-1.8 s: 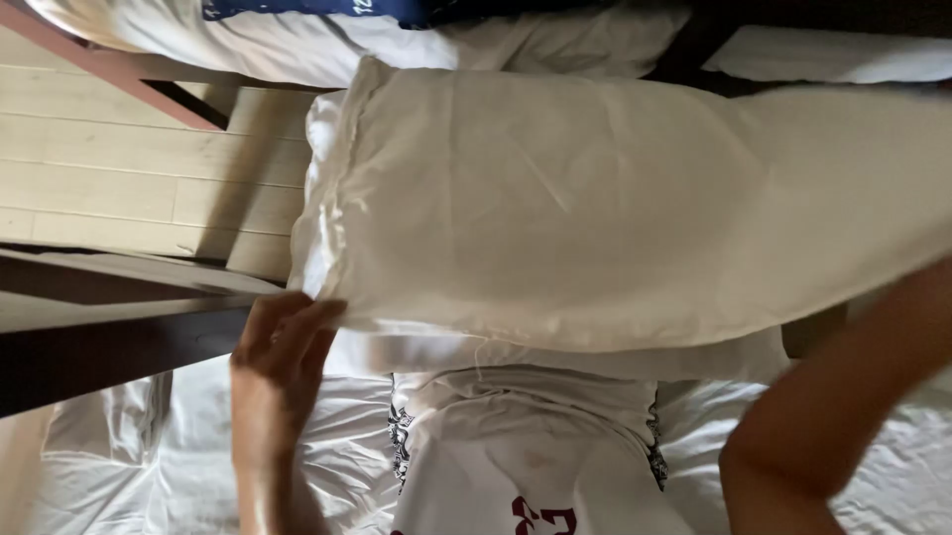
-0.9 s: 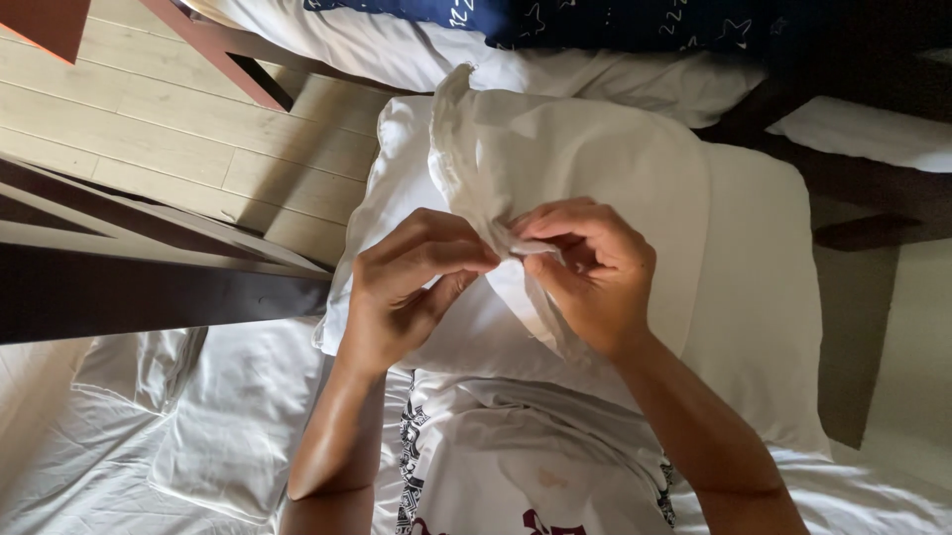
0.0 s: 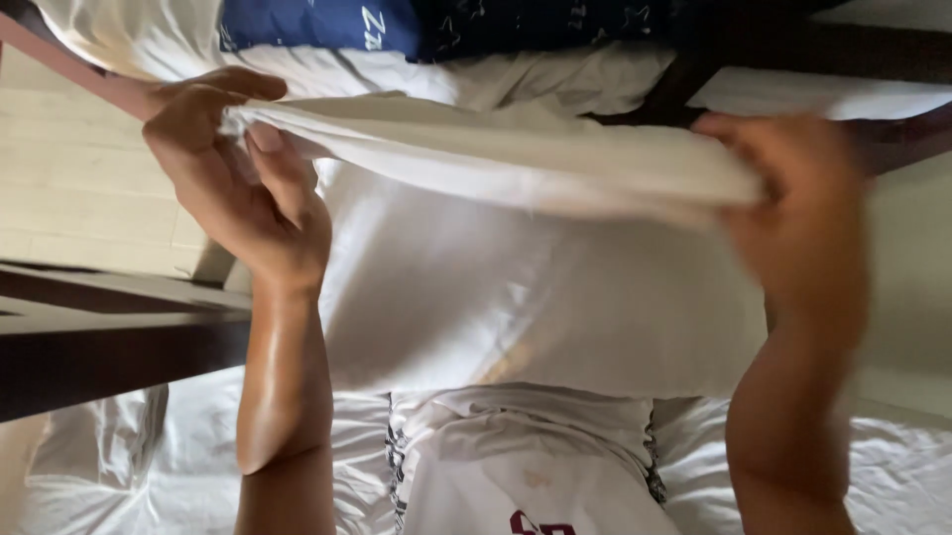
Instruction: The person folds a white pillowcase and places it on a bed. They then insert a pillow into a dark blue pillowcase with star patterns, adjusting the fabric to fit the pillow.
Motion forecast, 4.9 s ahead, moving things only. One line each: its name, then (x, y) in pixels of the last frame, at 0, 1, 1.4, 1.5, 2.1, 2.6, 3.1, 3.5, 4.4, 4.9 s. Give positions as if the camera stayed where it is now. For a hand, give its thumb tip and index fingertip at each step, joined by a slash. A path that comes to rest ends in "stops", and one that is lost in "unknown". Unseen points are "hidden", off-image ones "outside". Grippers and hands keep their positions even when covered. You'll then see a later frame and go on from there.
white pillowcase: (506, 156) (674, 152) (602, 74) (583, 145) (546, 190) (539, 199) (533, 198) (534, 199) (534, 202) (546, 186)
left hand: (274, 146)/(250, 107) (411, 113)/(414, 75) (263, 107)/(251, 53) (354, 203)/(335, 200) (369, 253)/(360, 249) (389, 216)/(376, 209) (383, 240)/(375, 230) (421, 246)/(414, 231) (369, 268)/(355, 259) (368, 287)/(355, 258)
right hand: (725, 213)/(710, 138) (742, 262)/(737, 240) (852, 208)/(837, 178) (833, 221)/(818, 191) (727, 251)/(741, 238) (424, 262)/(439, 238) (448, 224)/(459, 229) (441, 234)/(445, 230) (446, 266)/(452, 241) (671, 257)/(657, 227)

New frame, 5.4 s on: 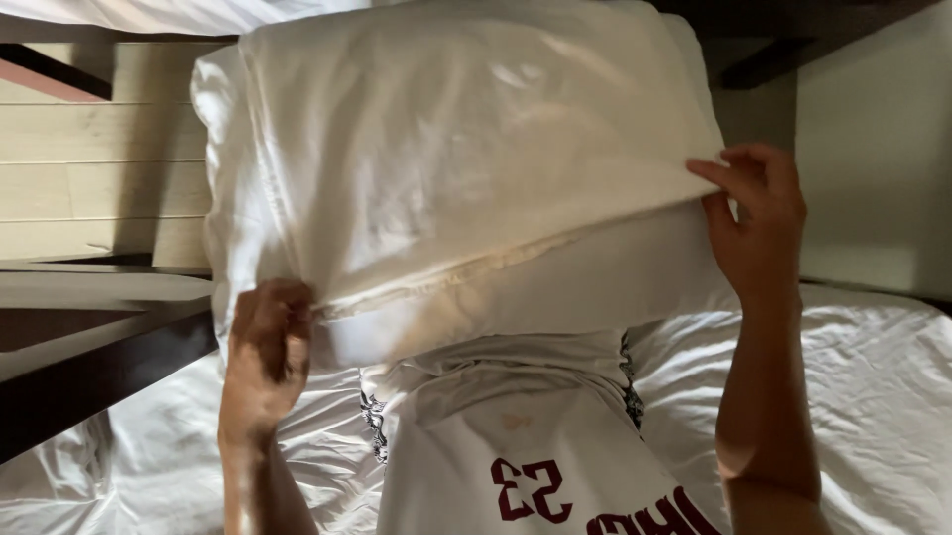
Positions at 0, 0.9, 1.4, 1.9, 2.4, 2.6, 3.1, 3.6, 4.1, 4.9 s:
white pillowcase: (483, 149) outside (482, 184) (483, 189) (479, 175) (486, 177) (475, 103) (488, 127) (496, 167) (490, 199)
left hand: (307, 310)/(307, 296) (34, 93)/outside (291, 317)/(271, 270) (265, 68)/(271, 82) (262, 43)/(288, 79) (278, 47)/(297, 73) outside (136, 72)/(173, 47) (227, 275)/(237, 290) (419, 196)/(386, 142)
right hand: (711, 187)/(697, 167) outside (730, 218)/(724, 189) (657, 27)/(647, 36) outside/(628, 19) (651, 0)/(632, 21) outside (812, 18)/outside (800, 162)/(770, 134) (532, 183)/(550, 119)

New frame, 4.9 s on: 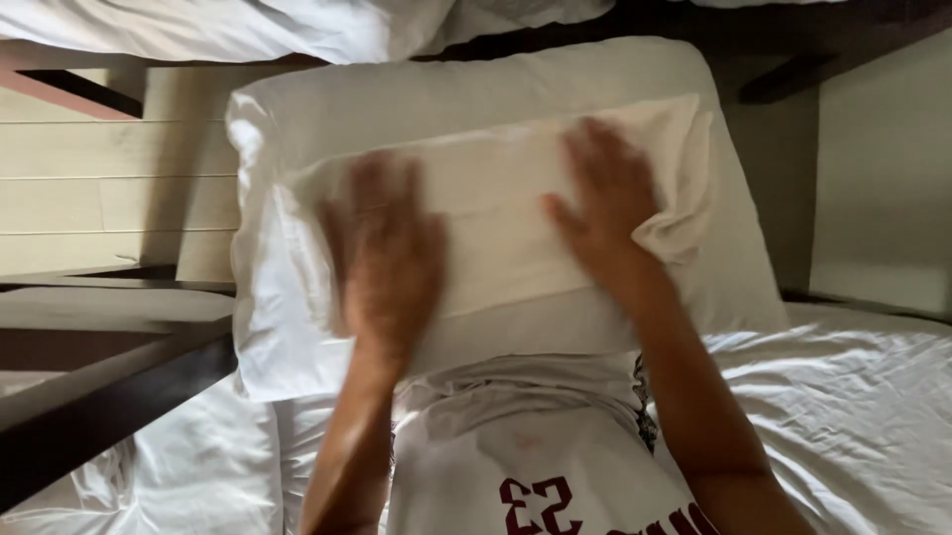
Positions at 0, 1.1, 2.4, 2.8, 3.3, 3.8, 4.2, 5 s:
white pillowcase: (506, 215) (498, 224) (514, 83) (503, 214) (512, 216) (505, 210) stops
left hand: (434, 212)/(402, 159) (329, 207)/(274, 167) (184, 183)/(142, 161) (295, 344)/(318, 308) (477, 210)/(458, 156) (331, 179)/(295, 147) (308, 166)/(288, 142) (429, 205)/(411, 155)
right hand: (549, 199)/(568, 135) (633, 168)/(671, 112) (915, 74)/(919, 58) (753, 236)/(741, 225) (528, 197)/(518, 146) (635, 144)/(660, 93) (681, 128)/(699, 115) (616, 143)/(625, 109)

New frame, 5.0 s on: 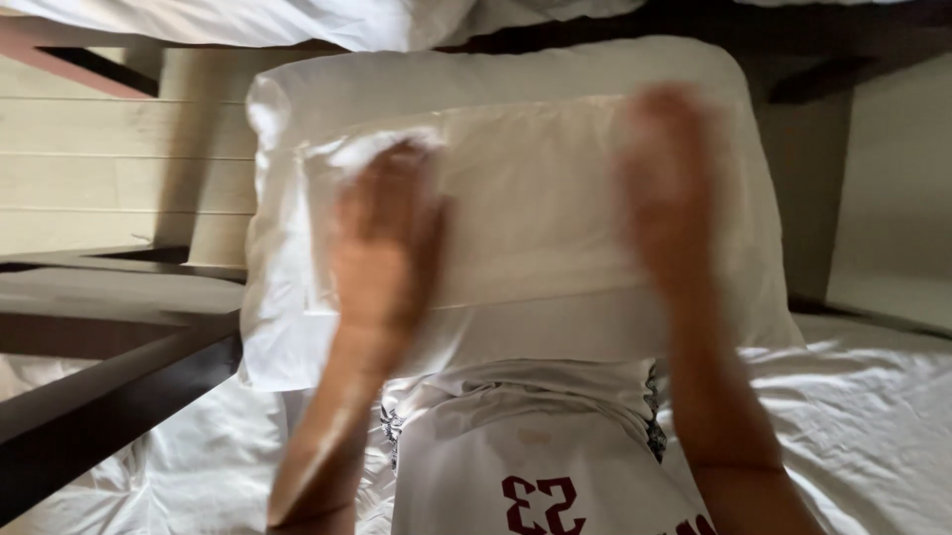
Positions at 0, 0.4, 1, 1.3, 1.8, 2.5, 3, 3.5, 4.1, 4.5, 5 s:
white pillowcase: (521, 205) (510, 203) (529, 205) (527, 205) (541, 202) (535, 205) (458, 209) (463, 209) (455, 206) (449, 213) (440, 217)
left hand: (442, 203)/(425, 152) (392, 185)/(356, 128) (502, 218)/(491, 155) (396, 193)/(349, 138) (557, 268)/(533, 198) (544, 273)/(515, 206) (482, 238)/(430, 163) (466, 238)/(463, 179) (544, 251)/(527, 192) (547, 251)/(493, 183) (564, 312)/(533, 218)
right hand: (632, 144)/(643, 110) (598, 183)/(616, 119) (523, 228)/(530, 164) (670, 200)/(707, 144) (725, 246)/(757, 229) (716, 231)/(721, 198) (537, 283)/(496, 229) (596, 280)/(563, 210) (592, 219)/(553, 150) (509, 184)/(501, 126) (570, 230)/(611, 153)

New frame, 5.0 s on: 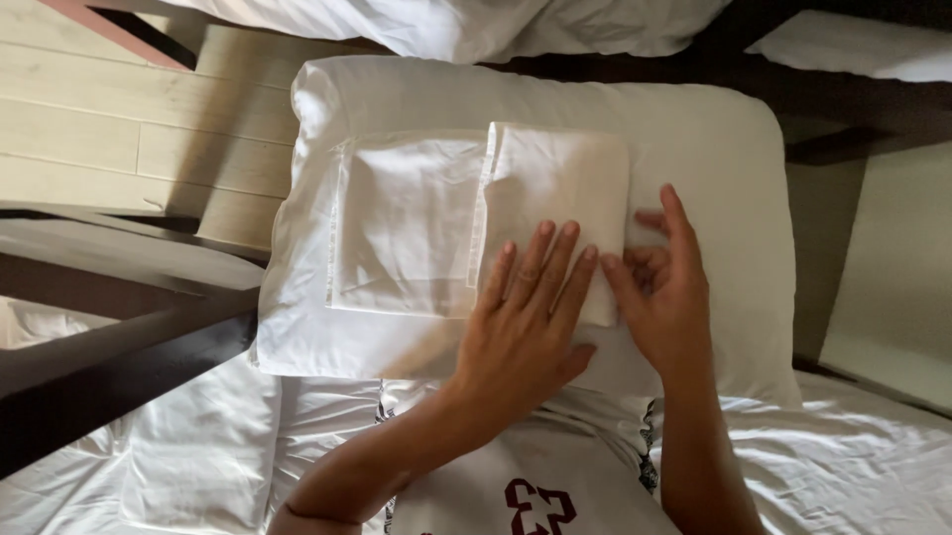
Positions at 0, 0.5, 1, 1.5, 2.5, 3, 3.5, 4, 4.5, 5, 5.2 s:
white pillowcase: (483, 223) (484, 230) (476, 232) (447, 240) (445, 253) (451, 256) (533, 258) (564, 263) (550, 262) (516, 253) (515, 252)
left hand: (592, 338)/(582, 241) (562, 305)/(555, 228) (478, 321)/(491, 280) (434, 315)/(471, 286) (469, 275)/(402, 221) (420, 279)/(370, 253) (500, 381)/(515, 328) (630, 296)/(578, 207) (489, 235)/(455, 166) (426, 213)/(391, 168) (420, 215)/(386, 173)
right hand: (610, 257)/(666, 189) (652, 248)/(678, 175) (519, 187)/(514, 139) (448, 154)/(470, 147) (437, 207)/(403, 163) (459, 182)/(460, 144) (644, 215)/(632, 202) (737, 239)/(713, 208) (667, 323)/(724, 212) (600, 347)/(585, 285) (605, 344)/(570, 287)

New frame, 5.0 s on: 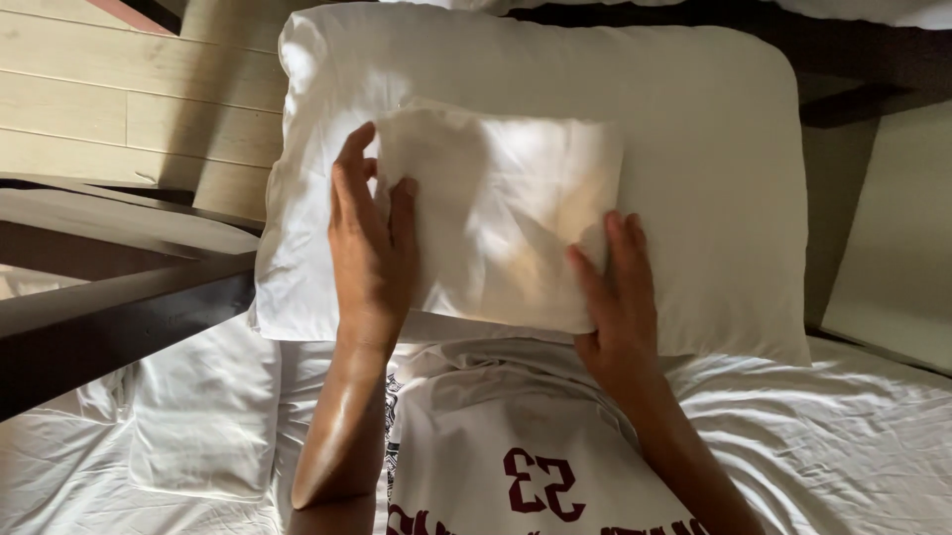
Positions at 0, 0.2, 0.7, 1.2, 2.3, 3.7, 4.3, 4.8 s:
white pillowcase: (503, 218) (502, 218) (496, 224) (502, 219) (532, 195) (510, 229) (376, 330) outside
left hand: (408, 180)/(367, 131) (402, 183)/(364, 139) (422, 200)/(386, 209) (411, 189)/(392, 206) (444, 232)/(420, 213) (444, 224)/(345, 182) (319, 414)/(328, 347) outside
right hand: (593, 314)/(575, 250) (599, 311)/(561, 253) (577, 278)/(608, 198) (588, 186)/(585, 145) (628, 273)/(630, 218) (577, 209)/(608, 143) (433, 269)/(428, 237) (303, 332)/(278, 323)

